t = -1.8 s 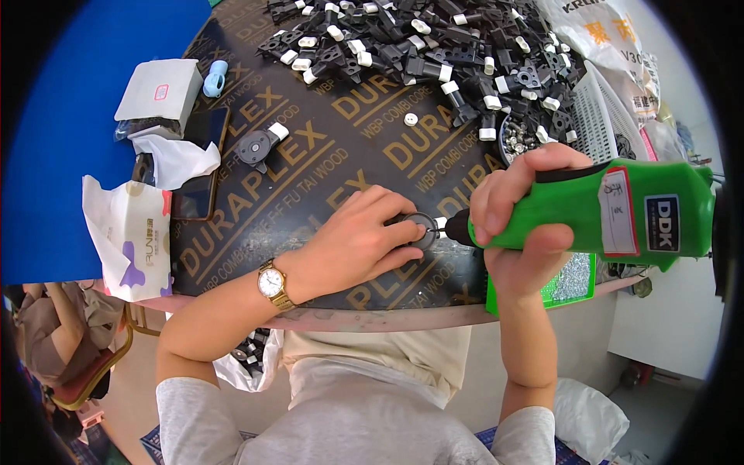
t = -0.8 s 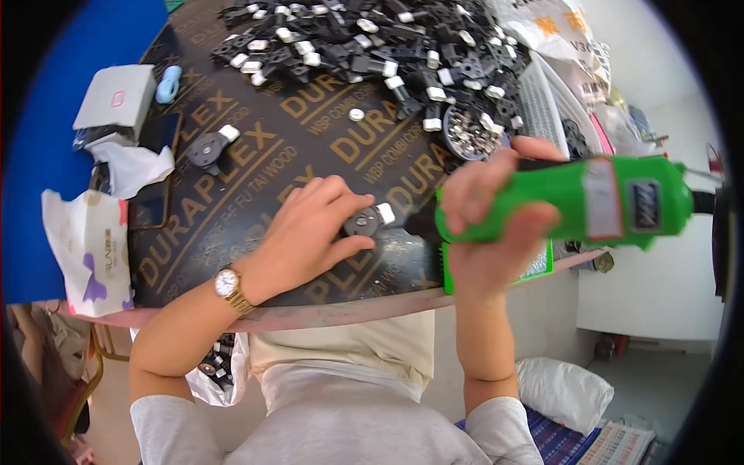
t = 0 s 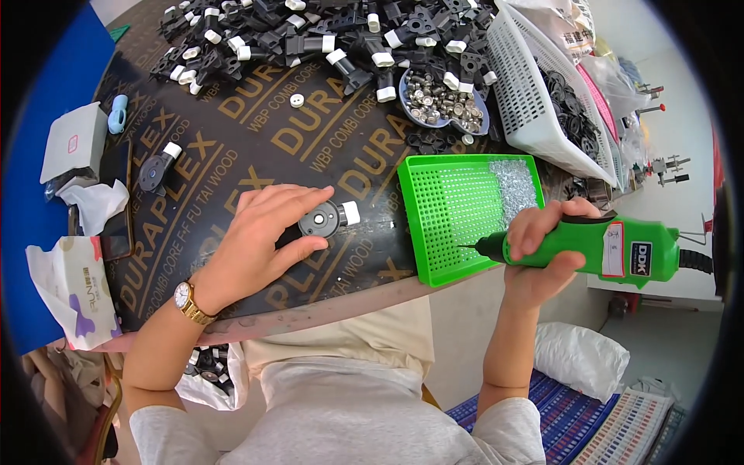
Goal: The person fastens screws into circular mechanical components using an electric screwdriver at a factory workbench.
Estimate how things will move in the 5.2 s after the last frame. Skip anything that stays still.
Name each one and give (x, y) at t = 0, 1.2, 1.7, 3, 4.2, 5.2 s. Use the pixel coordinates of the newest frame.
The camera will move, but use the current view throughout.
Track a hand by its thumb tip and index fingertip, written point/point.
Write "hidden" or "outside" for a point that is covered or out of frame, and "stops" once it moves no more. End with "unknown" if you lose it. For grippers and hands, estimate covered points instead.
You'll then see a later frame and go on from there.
green electric screwdriver: (585, 248) (379, 151) (410, 133) (584, 252) (409, 184) (603, 250)
round black component with white tab: (320, 219) (333, 231) (343, 232) (310, 234) (334, 232) hidden
left hand: (320, 246)/(329, 192) (339, 254)/(336, 176) (348, 252)/(346, 191) (329, 256)/(311, 210) (347, 247)/(323, 212) (202, 306)/(190, 289)
right hand: (582, 268)/(567, 198) (274, 194)/(325, 111) (308, 148)/(356, 88) (596, 280)/(579, 190) (320, 185)/(355, 123) (637, 271)/(620, 206)

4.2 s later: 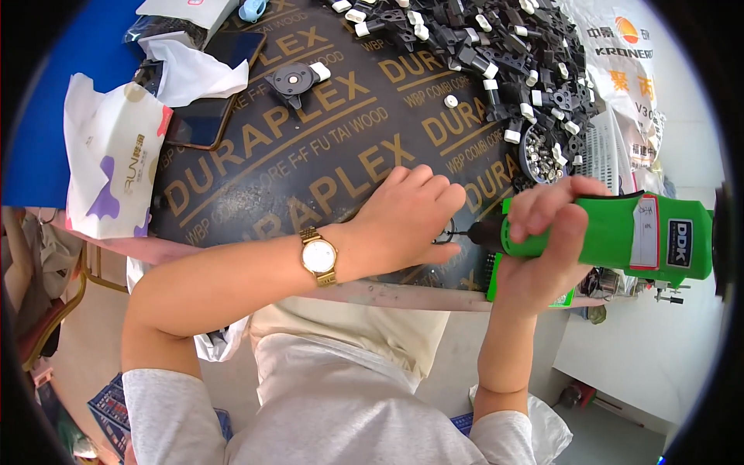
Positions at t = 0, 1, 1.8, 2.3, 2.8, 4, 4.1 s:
green electric screwdriver: (604, 232) (619, 321) (618, 306) (623, 307) (612, 274) (641, 306) (640, 305)
round black component with white tab: (293, 80) (293, 80) (447, 236) (451, 232) (456, 239) (446, 237) (447, 238)
left hand: (444, 248)/(447, 209) (301, 247)/(291, 223) (423, 263)/(432, 237) (431, 258)/(443, 234) (440, 259)/(445, 243) (432, 274)/(451, 243) (432, 273)/(451, 243)
right hand: (557, 204)/(574, 176) (638, 341)/(638, 295) (617, 329)/(618, 267) (632, 334)/(634, 266) (616, 342)/(619, 212) (651, 338)/(652, 256) (647, 331)/(645, 257)

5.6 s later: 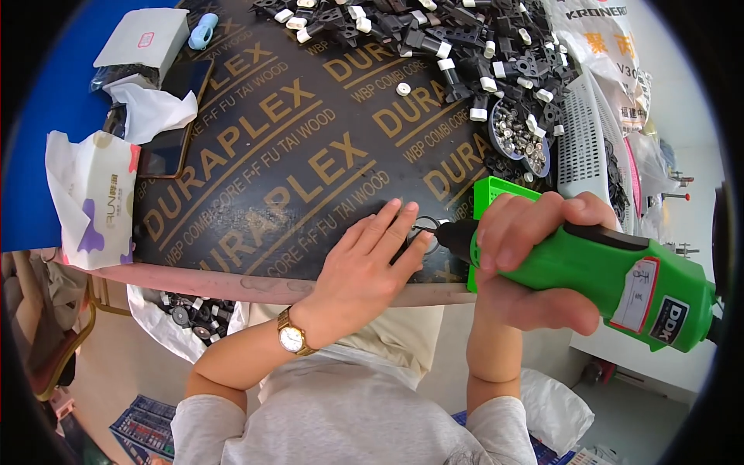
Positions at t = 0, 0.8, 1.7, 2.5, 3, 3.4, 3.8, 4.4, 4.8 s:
green electric screwdriver: (587, 270) (579, 270) (583, 258) (566, 236) (585, 235) (619, 284) (613, 275) (616, 286) (581, 264)
round black component with white tab: (424, 235) (425, 235) (425, 234) (425, 234) (431, 241) (407, 243) (412, 243) (420, 241) (426, 241)
left hand: (410, 264)/(421, 238) (405, 263)/(422, 237) (409, 265)/(413, 237) (407, 262)/(408, 240) (408, 260)/(416, 238) (383, 264)/(405, 237) (404, 270)/(415, 235) (405, 276)/(427, 248) (404, 272)/(426, 248)
right hand: (578, 370)/(581, 197) (559, 379)/(558, 193) (569, 354)/(566, 180) (504, 265)/(513, 156) (588, 267)/(563, 154) (628, 300)/(619, 231) (619, 289)/(608, 227) (638, 344)/(637, 242) (589, 357)/(578, 195)

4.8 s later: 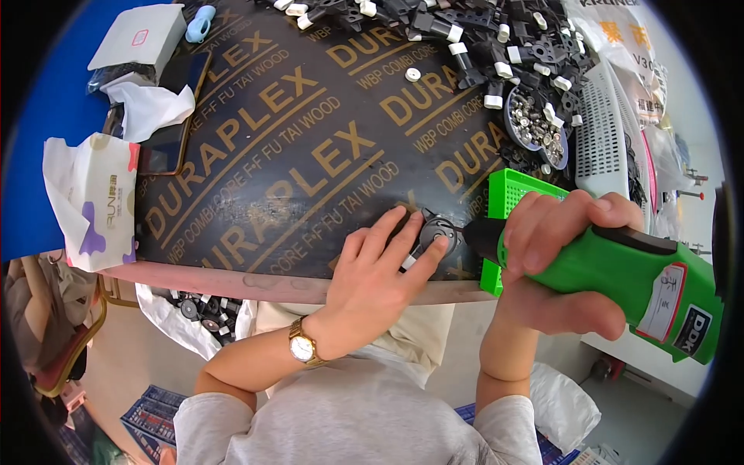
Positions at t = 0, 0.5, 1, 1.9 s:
green electric screwdriver: (604, 276) (596, 249) (628, 285) (605, 177)
round black component with white tab: (437, 236) (438, 236) (441, 234) (189, 309)
left hand: (414, 268)/(438, 243) (413, 275)/(442, 244) (414, 270)/(444, 240) (193, 306)/(185, 287)
right hand: (603, 378)/(605, 198) (529, 251)/(562, 165) (618, 328)/(618, 190) (536, 320)/(559, 313)

